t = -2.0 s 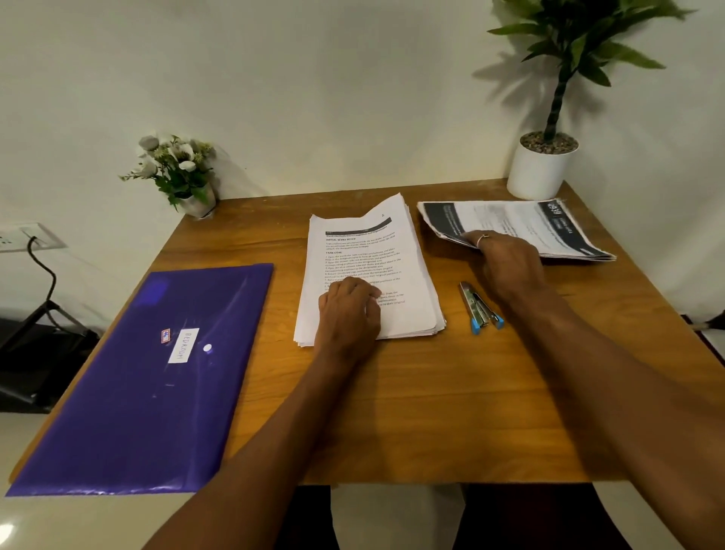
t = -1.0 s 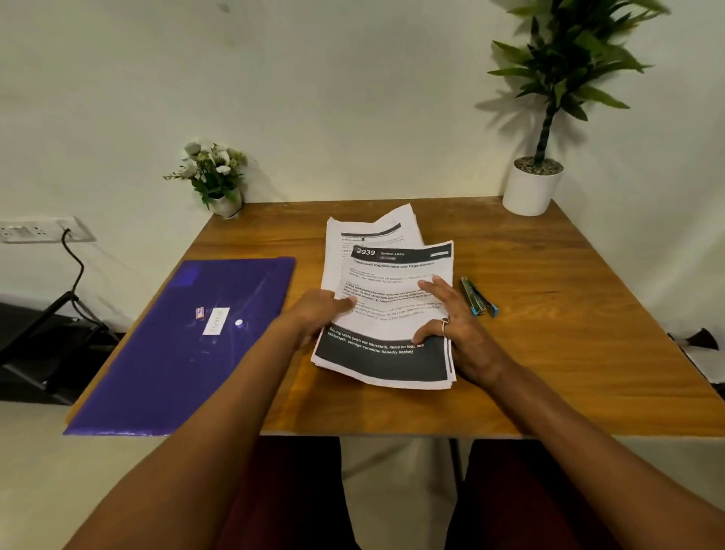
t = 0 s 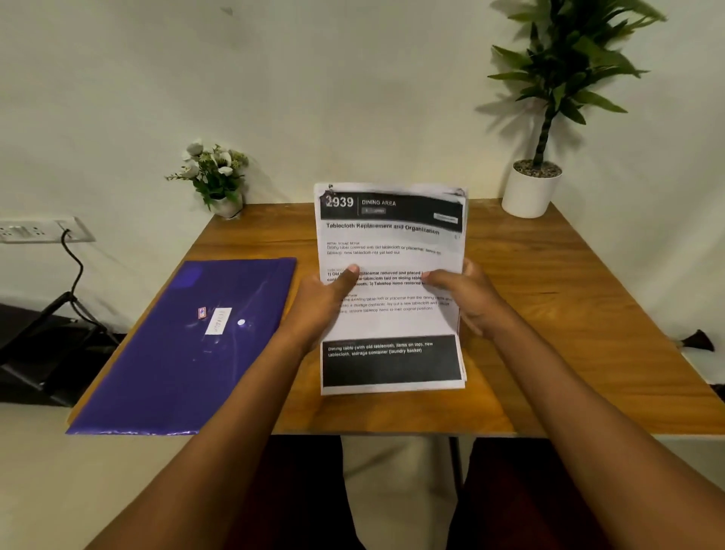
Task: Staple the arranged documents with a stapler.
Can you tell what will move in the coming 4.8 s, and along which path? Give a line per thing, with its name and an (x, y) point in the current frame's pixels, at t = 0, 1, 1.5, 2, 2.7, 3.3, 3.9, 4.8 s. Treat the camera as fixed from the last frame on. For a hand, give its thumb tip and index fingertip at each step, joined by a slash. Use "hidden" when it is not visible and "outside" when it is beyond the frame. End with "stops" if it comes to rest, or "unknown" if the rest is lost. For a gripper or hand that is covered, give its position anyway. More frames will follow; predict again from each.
document with black bands marked 2939: (391, 288) (390, 248) (359, 237) (405, 264) (392, 288) (392, 287) (415, 248) (398, 261)
left hand: (360, 269)/(366, 262) (364, 282)/(363, 270) (353, 288)/(345, 273) (311, 270)/(314, 260) (327, 286)/(327, 277) (327, 306)/(327, 296) (374, 319)/(368, 302) (361, 296)/(363, 280)
right hand: (423, 278)/(427, 261) (425, 283)/(425, 280) (422, 305)/(428, 286) (460, 284)/(469, 272) (456, 291)/(466, 278) (450, 316)/(460, 300) (422, 293)/(427, 269) (425, 300)/(425, 284)

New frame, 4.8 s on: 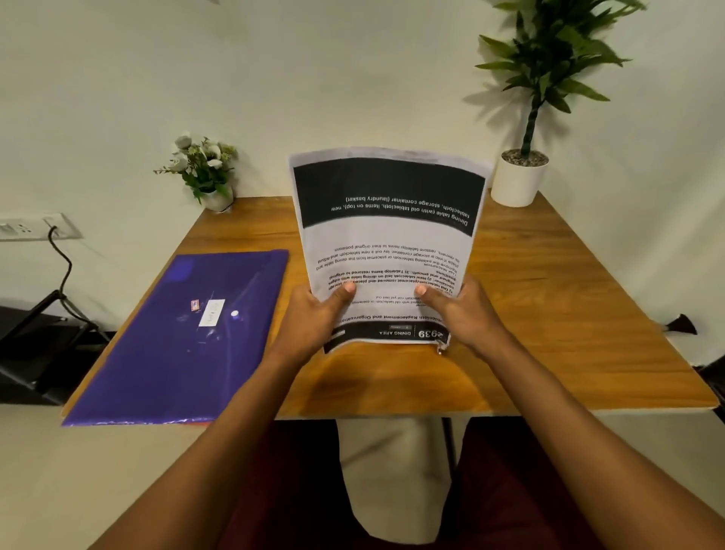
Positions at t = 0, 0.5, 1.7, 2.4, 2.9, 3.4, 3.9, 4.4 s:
document with black bands marked 2939: (389, 248) (338, 222) (383, 285) (361, 238) (412, 229) (385, 244) (383, 251) (383, 269)
left hand: (353, 282)/(355, 267) (337, 277)/(325, 260) (317, 290)/(312, 277) (321, 297)/(317, 287) (330, 296)/(327, 286) (347, 257)/(349, 250) (355, 295)/(350, 279) (344, 283)/(350, 279)
right hand: (416, 286)/(415, 270) (418, 293)/(422, 283) (440, 288)/(445, 273) (432, 288)/(431, 278) (427, 270)/(430, 251) (423, 267)/(420, 255) (417, 296)/(418, 285) (418, 308)/(418, 295)

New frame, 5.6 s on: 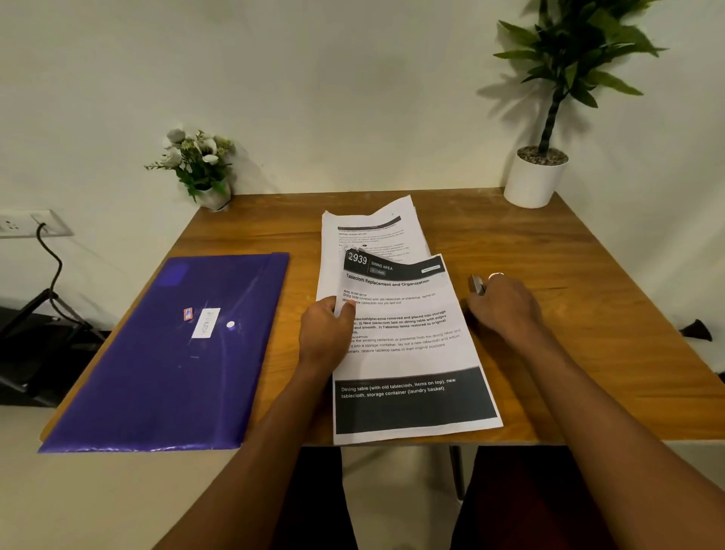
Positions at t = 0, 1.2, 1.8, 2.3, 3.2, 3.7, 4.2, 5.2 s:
document with black bands marked 2939: (406, 340) (404, 339) (401, 337) (400, 337) (406, 336) (386, 289) (379, 263) (401, 329)
metal stapler with blue tips: (478, 285) (389, 247) (385, 249) (385, 245) (484, 278) (489, 290) stops
left hand: (347, 300)/(350, 303) (352, 299)/(356, 316) (352, 299)/(356, 315) (351, 299)/(355, 313) (351, 299)/(354, 304) (332, 257)/(338, 268) (344, 251)/(336, 256) (349, 318)/(340, 315)
right hand: (471, 292)/(484, 303) (387, 250)/(387, 247) (381, 250)/(378, 244) (385, 245)/(382, 239) (480, 280)/(488, 283) (426, 287)/(432, 263) (410, 262)/(423, 254) (437, 330)/(458, 296)

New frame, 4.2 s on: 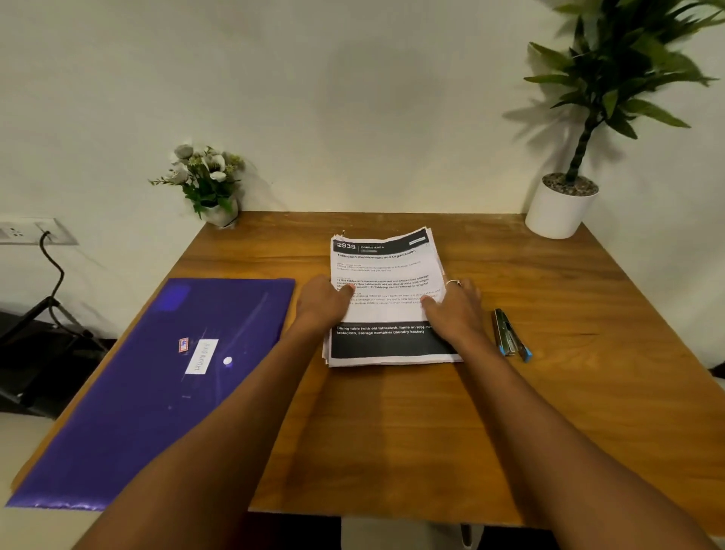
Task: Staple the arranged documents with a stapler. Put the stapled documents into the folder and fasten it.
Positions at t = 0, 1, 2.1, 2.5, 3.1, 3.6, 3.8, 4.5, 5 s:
document with black bands marked 2939: (391, 295) (413, 377) (393, 365) (393, 363) (393, 382) (391, 378) (377, 331) (358, 388) (321, 351)
left hand: (354, 282)/(345, 285) (356, 361)/(346, 354) (324, 357)/(331, 352) (327, 357)/(326, 333) (217, 366)/(228, 340) (284, 362)/(236, 363) (291, 374)/(235, 363) (221, 365)/(213, 381) (228, 367)/(209, 377)
right hand: (425, 296)/(439, 287) (453, 379)/(478, 341) (450, 350)/(468, 324) (436, 343)/(440, 322) (424, 364)/(423, 344) (420, 357)/(417, 337) (400, 328)/(401, 307) (375, 354)/(369, 342) (354, 323)/(359, 305)

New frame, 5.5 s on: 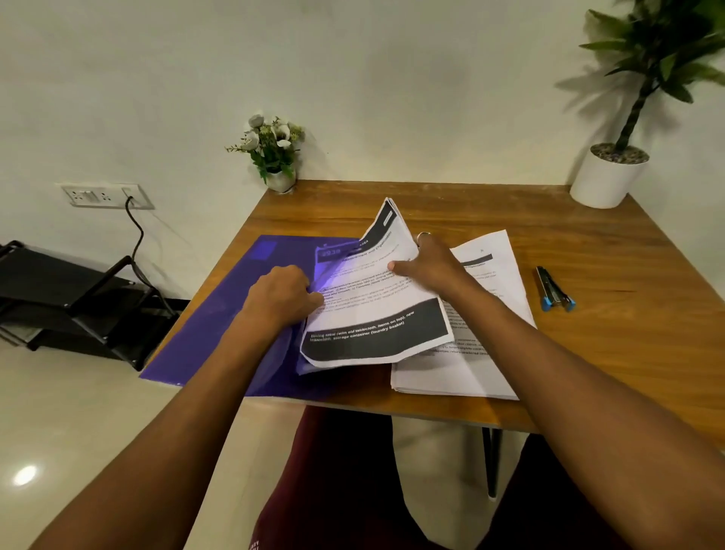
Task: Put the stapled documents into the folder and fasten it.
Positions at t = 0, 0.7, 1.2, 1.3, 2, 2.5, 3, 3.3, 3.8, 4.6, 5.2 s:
document with black bands marked 2939: (369, 293) (368, 311) (370, 312) (366, 312) (361, 309) (347, 293) (285, 316) stops
white document with dense text: (467, 335) (467, 335) (467, 335) (467, 335) (467, 335) (467, 335) (467, 335) (467, 335) (519, 312) (460, 347) (434, 343)
purple plastic folder: (252, 314) (255, 310) (254, 312) (254, 313) (253, 312) (270, 311) (272, 317) stops
left hand: (313, 295)/(293, 302) (305, 294)/(300, 300) (313, 298)/(313, 304) (313, 297)/(311, 307) (314, 297)/(310, 313) (316, 283)/(313, 299) (337, 298)/(336, 311) (348, 305)/(350, 289) (342, 315)/(374, 302) (346, 305)/(366, 274) (359, 301)/(369, 285)
right hand: (387, 266)/(404, 251) (379, 294)/(377, 292) (333, 413)/(311, 368) (339, 405)/(309, 374) (332, 321)/(340, 319) (386, 294)/(382, 270) (456, 282)/(448, 272) (495, 299)/(532, 278) (520, 295)/(535, 266) (470, 293)/(477, 285) (454, 304)/(443, 293)

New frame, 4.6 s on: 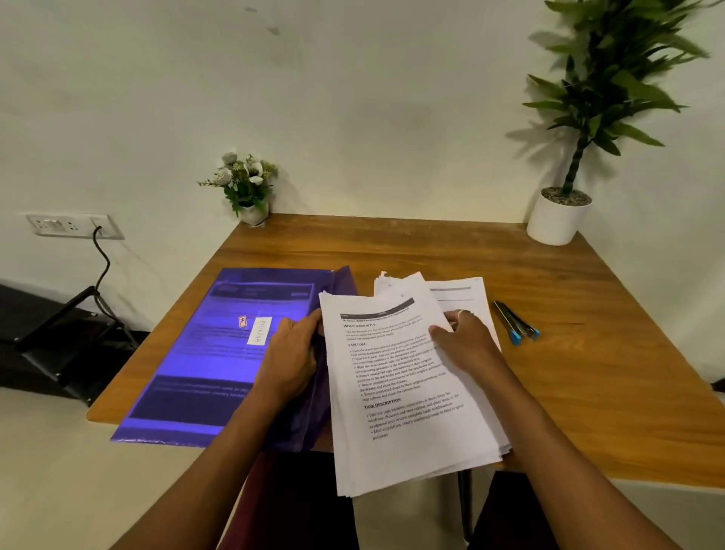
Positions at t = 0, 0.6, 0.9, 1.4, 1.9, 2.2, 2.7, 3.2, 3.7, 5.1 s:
white document with dense text: (406, 383) (383, 379) (372, 372) (387, 334) (354, 326) (357, 328) (332, 337) (263, 355) (256, 360) (256, 360)
white document with half page of text: (462, 297) (462, 297) (462, 297) (462, 297) (462, 297) (462, 297) (462, 297) (462, 297) (462, 297) (467, 317)
purple plastic folder: (236, 352) (236, 352) (236, 352) (229, 349) (235, 355) (243, 356) (248, 357) (261, 355) stops
left hand: (308, 339)/(328, 307) (320, 335)/(332, 318) (320, 329)/(314, 296) (297, 321)/(297, 307) (307, 328)/(311, 304) (291, 332)/(307, 306) (310, 330)/(314, 304) (312, 331)/(320, 303) (328, 346)/(341, 325) (337, 350)/(366, 342)
right hand: (430, 326)/(438, 318) (411, 338)/(403, 327) (408, 360)/(398, 332) (418, 318)/(412, 306) (384, 301)/(390, 294) (386, 298)/(394, 290) (357, 315)/(357, 306) (314, 341)/(307, 341) (454, 315)/(468, 303) (524, 301)/(521, 292)

